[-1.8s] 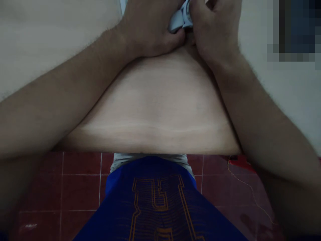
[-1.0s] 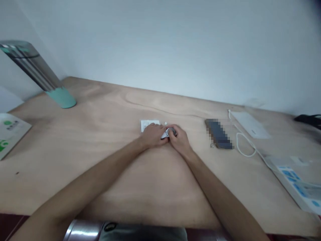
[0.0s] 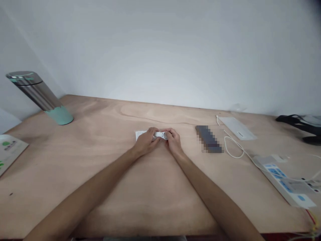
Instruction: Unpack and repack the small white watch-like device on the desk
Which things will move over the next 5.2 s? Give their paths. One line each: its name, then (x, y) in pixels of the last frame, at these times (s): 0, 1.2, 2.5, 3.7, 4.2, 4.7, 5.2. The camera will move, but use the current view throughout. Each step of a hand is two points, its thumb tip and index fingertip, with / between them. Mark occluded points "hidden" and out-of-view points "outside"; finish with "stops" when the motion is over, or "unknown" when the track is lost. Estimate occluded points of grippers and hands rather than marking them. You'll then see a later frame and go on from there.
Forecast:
small white coiled watch-like device: (161, 135) (169, 131) (160, 136) hidden hidden hidden hidden
clear plastic pouch with white label: (142, 136) (152, 135) (154, 138) (152, 137) stops
left hand: (159, 137)/(159, 132) (156, 139)/(157, 127) (158, 141)/(159, 133) (155, 135)/(151, 132) (155, 135)/(152, 132) (155, 134)/(155, 130) (159, 139)/(153, 132)
right hand: (166, 132)/(162, 132) (170, 132)/(171, 128) (163, 132)/(160, 130) (161, 138)/(158, 136) (161, 138)/(158, 136) (162, 138)/(159, 135) (159, 142)/(158, 135)

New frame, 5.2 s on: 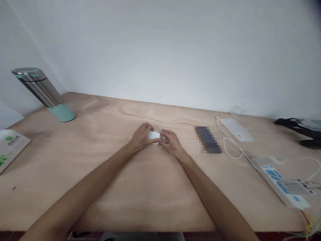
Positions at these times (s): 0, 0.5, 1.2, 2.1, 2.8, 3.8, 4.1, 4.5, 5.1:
small white coiled watch-like device: hidden (161, 139) (174, 133) (162, 133) (163, 135) (162, 132) (161, 132) (161, 133) (161, 138)
clear plastic pouch with white label: (152, 137) (151, 138) (149, 133) (143, 130) stops
left hand: (159, 138)/(153, 131) (156, 132)/(152, 131) (149, 127)/(144, 128) (160, 133)/(160, 131) (162, 138)/(165, 136) (160, 134)/(161, 130) (160, 132)/(159, 132) (161, 134)/(157, 135) (165, 140)/(157, 142)
right hand: (159, 141)/(158, 134) (160, 139)/(160, 136) (181, 130)/(180, 130) (166, 133)/(168, 128) (165, 131)/(165, 129) (164, 132)/(164, 128) (165, 133)/(165, 127) (165, 130)/(163, 131) (167, 125)/(164, 136)

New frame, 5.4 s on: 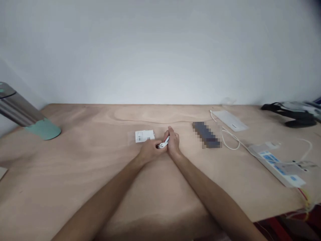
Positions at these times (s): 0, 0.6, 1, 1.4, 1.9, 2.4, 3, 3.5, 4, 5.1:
small white coiled watch-like device: (163, 143) (158, 136) (157, 134) (156, 133) (154, 133) (154, 134) (154, 133) (159, 129) (155, 131) (151, 130)
left hand: (166, 146)/(160, 151) (163, 134)/(159, 145) (156, 128)/(153, 143) (157, 129)/(154, 139) (156, 127)/(153, 140) (156, 129)/(155, 140) (154, 126)/(155, 141) (152, 125)/(153, 133) (148, 129)/(149, 126) (145, 126)/(143, 121)
right hand: (168, 126)/(165, 140) (164, 127)/(160, 132) (160, 128)/(158, 132) (161, 126)/(158, 130) (159, 126)/(156, 131) (158, 128)/(156, 131) (158, 128)/(156, 132) (162, 129)/(160, 128) (156, 133)/(157, 125) (152, 132)/(152, 131)

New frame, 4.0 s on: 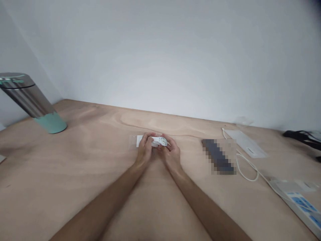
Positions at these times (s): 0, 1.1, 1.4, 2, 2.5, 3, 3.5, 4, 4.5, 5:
small white coiled watch-like device: (160, 141) (155, 140) (165, 133) (165, 139) (167, 138) (155, 144) hidden hidden hidden hidden
clear plastic pouch with white label: (141, 141) (141, 141) (141, 141) (152, 141) (159, 143) (153, 146) (153, 146) (153, 146) (150, 149) (156, 147)
left hand: (153, 138)/(154, 135) (150, 134)/(148, 129) (144, 134)/(142, 126) (155, 146)/(152, 133) (161, 148)/(159, 133) (158, 147)/(156, 133) (157, 144)/(154, 137) (147, 138)/(148, 138) (150, 138)/(146, 139) (155, 140)/(156, 136)
right hand: (161, 144)/(163, 135) (156, 143)/(156, 141) (167, 138)/(169, 135) (172, 137)/(170, 135) (170, 136)/(171, 133) (158, 142)/(154, 143) (158, 141)/(156, 149) (161, 143)/(162, 136) (159, 144)/(159, 137) (166, 138)/(167, 133)

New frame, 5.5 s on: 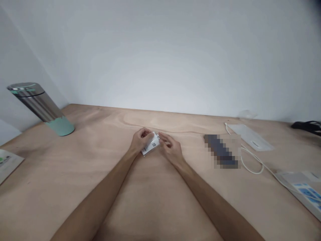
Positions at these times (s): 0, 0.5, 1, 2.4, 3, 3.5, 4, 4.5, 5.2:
clear plastic pouch with white label: (151, 143) (153, 142) (159, 140) (155, 145) (154, 146) (157, 137) (159, 137) (159, 137) (158, 141)
left hand: (153, 133)/(152, 135) (151, 131)/(151, 132) (159, 137)/(157, 136) (157, 135)/(155, 139) (154, 133)/(154, 137) (150, 126)/(153, 132) (154, 131)/(157, 135) (160, 140)/(159, 132) (151, 136)/(154, 135)
right hand: (160, 140)/(159, 133) (158, 139)/(158, 134) (166, 136)/(166, 129) (164, 137)/(161, 136) (160, 139)/(158, 138) (164, 137)/(165, 131) (165, 136)/(165, 130) (168, 133)/(167, 132) (166, 138)/(164, 133)

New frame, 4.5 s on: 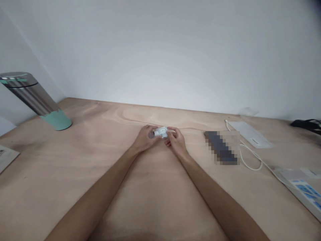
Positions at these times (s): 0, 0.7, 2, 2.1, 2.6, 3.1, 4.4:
left hand: (161, 136)/(159, 128) (151, 132)/(154, 131) (151, 133)/(154, 134) (151, 133)/(153, 134) (151, 133)/(153, 134) (159, 136)/(157, 129) (161, 141)/(158, 127)
right hand: (168, 129)/(167, 128) (167, 134)/(164, 129) (167, 134)/(163, 130) (167, 134)/(163, 130) (166, 134)/(163, 129) (170, 131)/(174, 123) (170, 134)/(164, 133)

